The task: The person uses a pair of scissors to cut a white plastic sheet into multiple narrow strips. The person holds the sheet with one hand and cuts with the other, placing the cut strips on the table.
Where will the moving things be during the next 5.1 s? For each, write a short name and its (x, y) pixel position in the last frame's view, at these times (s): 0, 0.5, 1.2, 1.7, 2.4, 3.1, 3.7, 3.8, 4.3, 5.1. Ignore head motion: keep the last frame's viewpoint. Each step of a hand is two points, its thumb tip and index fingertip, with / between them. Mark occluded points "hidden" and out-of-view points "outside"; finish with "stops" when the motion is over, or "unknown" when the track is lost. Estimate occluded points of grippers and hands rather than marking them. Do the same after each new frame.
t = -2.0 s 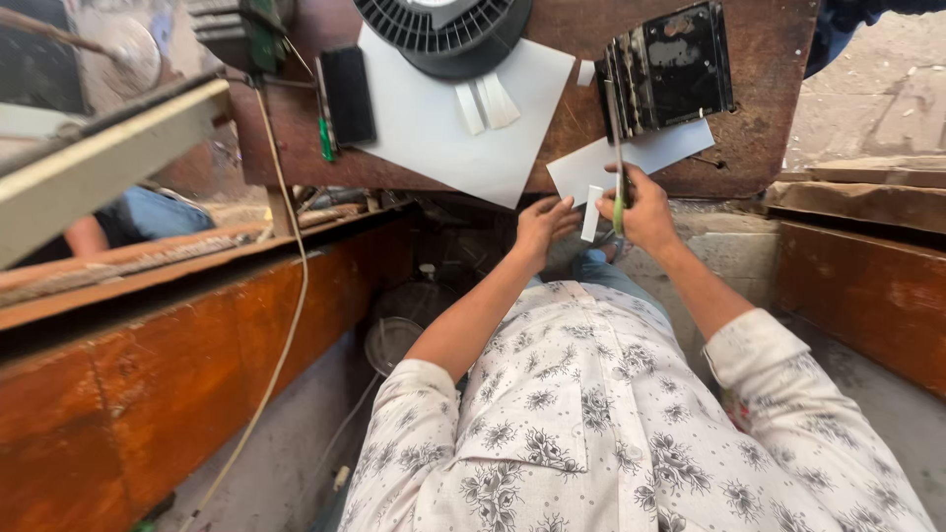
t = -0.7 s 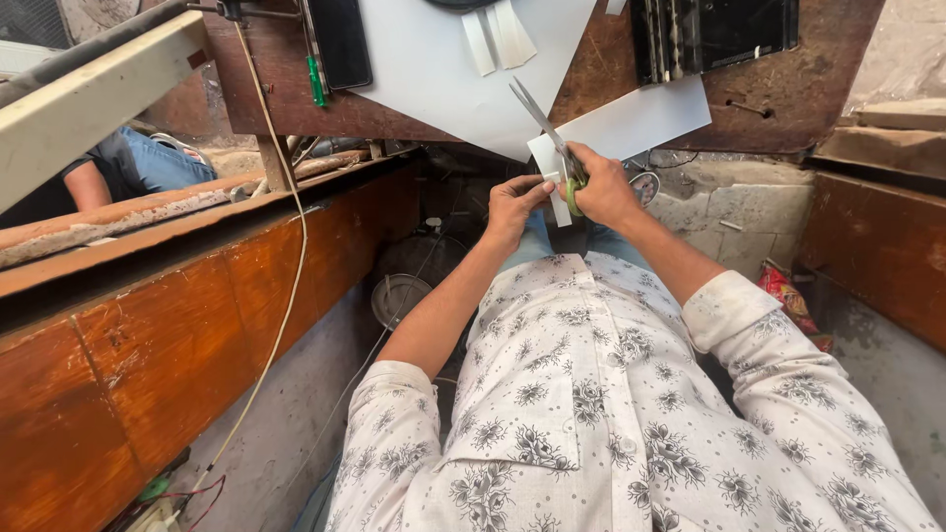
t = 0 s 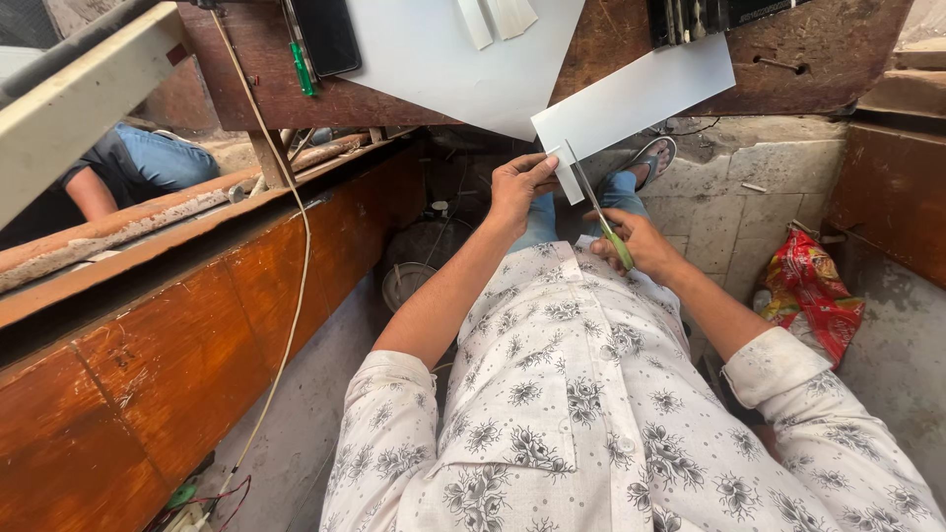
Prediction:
green-handled scissors: (599, 214) (592, 209) (587, 210) (591, 207) (590, 203) (581, 182) (573, 175) (575, 171) (657, 86) (667, 102)
long white plastic sheet: (634, 98) (633, 96) (636, 94) (638, 95) (637, 97) (640, 94) (637, 91) (643, 90) stops
small white template strip: (566, 176) (565, 175) (564, 176) (565, 172) (559, 154) (556, 153) (552, 156) (551, 159) (607, 133) (618, 147)
narrow white plastic strip: hidden hidden hidden hidden hidden hidden hidden (549, 147) outside outside
left hand: (553, 159)/(557, 158) (553, 159)/(555, 157) (552, 159)/(553, 159) (552, 154)/(553, 153) (545, 138)/(545, 133) (542, 136)/(544, 132) (539, 137)/(541, 136) (541, 141)/(544, 140) outside/(481, 0) (462, 45)/(466, 57)
right hand: (592, 249)/(589, 220) (585, 244)/(582, 215) (579, 246)/(577, 211) (583, 251)/(583, 213) (580, 234)/(574, 205) (569, 211)/(565, 190) (562, 209)/(561, 179) (563, 212)/(561, 180) (611, 135)/(633, 93) (622, 152)/(642, 109)

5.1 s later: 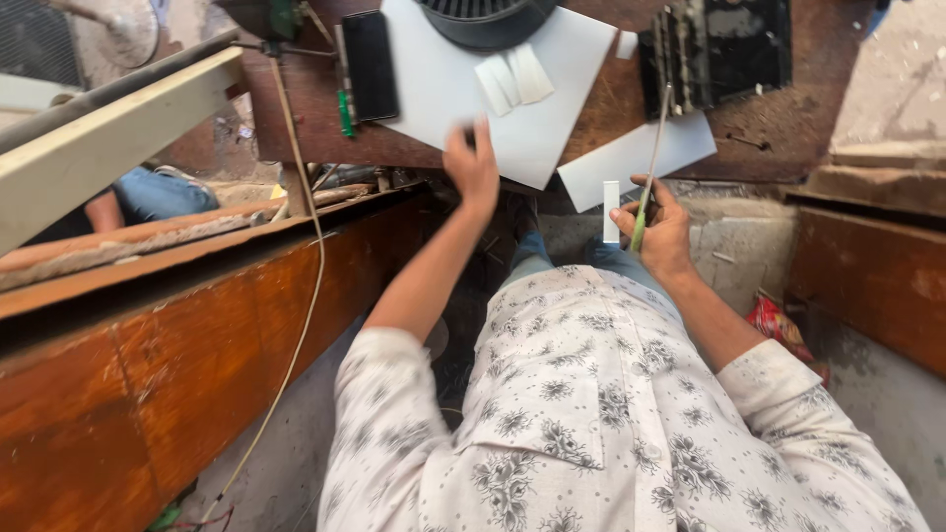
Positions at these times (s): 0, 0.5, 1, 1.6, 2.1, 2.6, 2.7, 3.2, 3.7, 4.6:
green-handled scissors: (650, 177) (611, 181) (639, 254) (592, 253) (590, 252) (599, 259) (596, 253) (592, 244) (592, 240) (590, 222)
small white template strip: (610, 211) (592, 215) (573, 221) (572, 228) (571, 226) (565, 208) (566, 207) (564, 204) (564, 203) (557, 209)
left hand: (482, 123)/(483, 133) (571, 210)/(573, 207) (563, 210)/(563, 206) (561, 213)/(561, 212) (560, 211)/(561, 211) (551, 187)/(549, 185) (551, 188)/(551, 185) (551, 187)/(549, 184) (550, 186)/(547, 182) (543, 188)/(544, 189)
right hand: (614, 216)/(630, 183) (590, 216)/(599, 182) (627, 296)/(630, 260) (582, 281)/(579, 253) (580, 282)/(581, 251) (588, 291)/(587, 263) (589, 291)/(587, 262) (586, 274)/(581, 253) (583, 270)/(579, 246) (576, 248)/(573, 224)

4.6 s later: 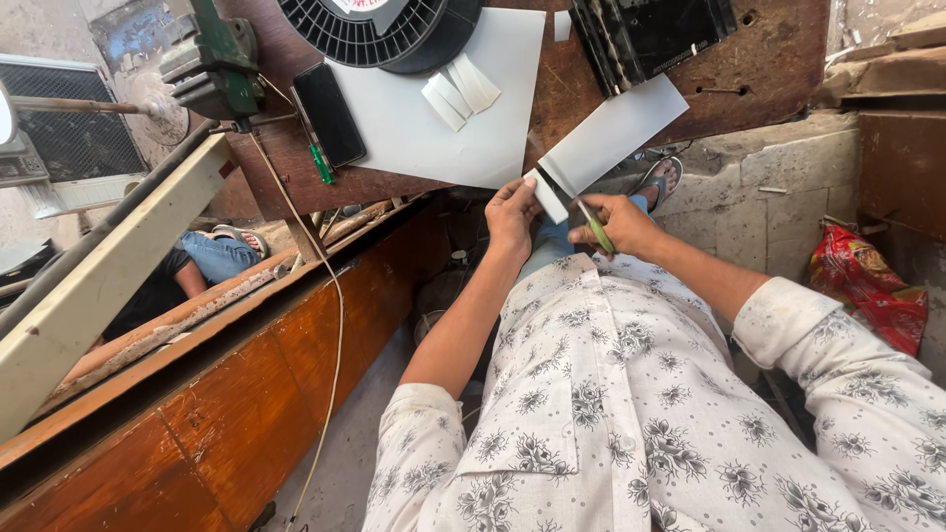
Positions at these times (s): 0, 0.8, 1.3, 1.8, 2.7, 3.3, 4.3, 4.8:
green-handled scissors: (582, 207) (621, 147) (592, 160) (627, 205) (594, 235) (594, 234) (589, 218) (591, 219)
long white plastic sheet: (615, 134) (615, 134) (610, 133) (598, 144) stops
small white template strip: (548, 198) (590, 195) (585, 196) (570, 208) (568, 209) (569, 209) (556, 185) (556, 185)
narrow white plastic strip: (542, 192) (440, 104) stops
left hand: (529, 181)/(532, 180) (469, 150)/(468, 165) (567, 194)/(570, 187) (554, 197)/(556, 191) (551, 196)/(555, 193) (552, 197)/(554, 194) (538, 172)/(538, 167) (537, 172)/(537, 168)
right hand: (570, 239)/(568, 210) (592, 197)/(601, 155) (582, 196)/(583, 157) (613, 255)/(622, 202) (585, 264)/(584, 238) (585, 270)/(583, 235) (581, 244)/(580, 226) (583, 253)/(581, 224)

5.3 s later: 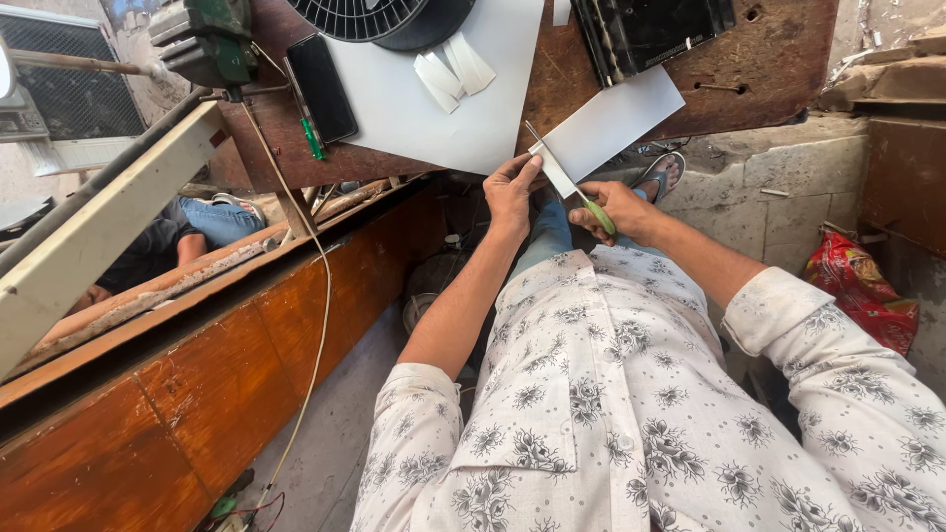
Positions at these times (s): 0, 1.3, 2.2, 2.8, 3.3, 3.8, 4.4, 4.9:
green-handled scissors: (579, 192) (617, 109) (612, 122) (634, 177) (608, 213) (603, 209) stops
long white plastic sheet: (610, 126) (617, 115) (617, 115) (601, 111) (604, 115) (601, 115) stops
small white template strip: (556, 173) (586, 169) (603, 175) (581, 174) (579, 180) stops
left hand: (537, 159)/(538, 154) (433, 82)/(422, 90) (579, 163)/(584, 155) (566, 161)/(569, 157) (562, 164)/(565, 160) (561, 165)/(561, 161) stops
right hand: (569, 216)/(565, 202) (584, 163)/(597, 123) (598, 172)/(603, 129) (622, 229)/(632, 186) (598, 235)/(596, 213) (590, 233)/(589, 212) stops

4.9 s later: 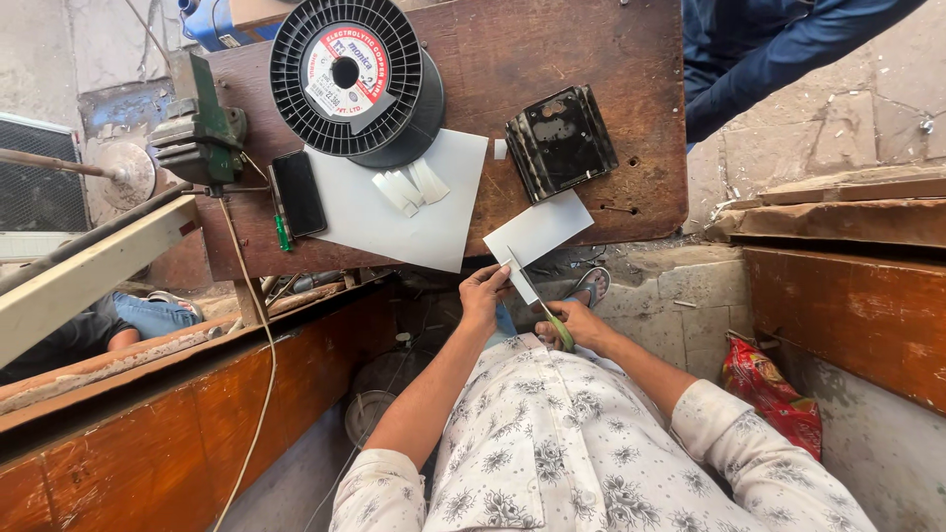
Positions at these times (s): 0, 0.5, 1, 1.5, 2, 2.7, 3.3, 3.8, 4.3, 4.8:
green-handled scissors: (545, 307) (548, 303) (546, 304) (547, 305) (547, 307) (537, 293) (528, 279) (523, 277) (526, 270) (551, 243)
small white template strip: (522, 282) (521, 281) (524, 281) (524, 281) (516, 267) (508, 262) (507, 262) (505, 259) (504, 269) (531, 279)
narrow white plastic strip: hidden hidden hidden hidden hidden hidden hidden hidden (498, 260) (382, 207)
left hand: (506, 269)/(507, 266) (507, 265)/(509, 263) (510, 267)/(512, 265) (509, 269)/(511, 267) (499, 255)/(500, 252) (493, 247)/(495, 246) (492, 247)/(493, 245) (489, 246)/(490, 244) (492, 251)/(495, 252) (386, 205)/(378, 211)
right hand: (537, 329)/(535, 315) (543, 327)/(544, 321) (539, 330)/(538, 306) (538, 332)/(537, 306) (538, 333)/(538, 307) (530, 308)/(529, 303) (520, 294)/(523, 299) (518, 298)/(517, 286) (514, 296)/(514, 273) (533, 281)/(535, 252)

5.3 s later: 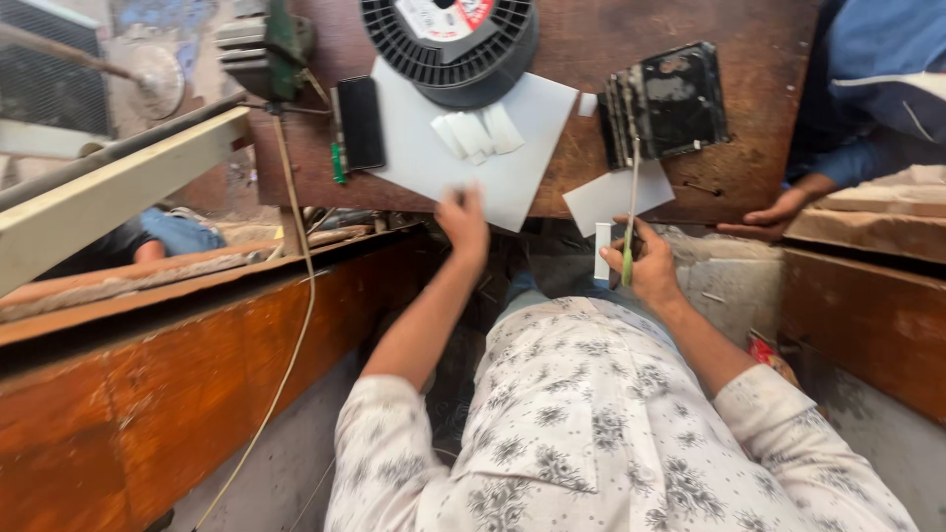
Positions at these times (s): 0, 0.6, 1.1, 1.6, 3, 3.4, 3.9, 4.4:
green-handled scissors: (631, 219) (610, 215) (596, 203) (623, 303) (600, 284) (601, 283) (602, 280) (596, 264)
small white template strip: (602, 250) (596, 251) (585, 244) (580, 251) (578, 252) (576, 243) (572, 230) (570, 228)
left hand: (475, 182)/(472, 198) (574, 225)/(576, 222) (574, 231)/(575, 229) (572, 235)/(573, 233) (570, 236)/(571, 236) (566, 227)/(566, 226) (559, 213)/(559, 211) (559, 213)/(559, 211)
right hand: (604, 252)/(614, 222) (597, 253)/(600, 218) (586, 243)/(595, 212) (616, 332)/(612, 308) (587, 308)/(586, 285) (589, 310)/(589, 286) (591, 305)/(588, 284) (587, 281)/(579, 271)

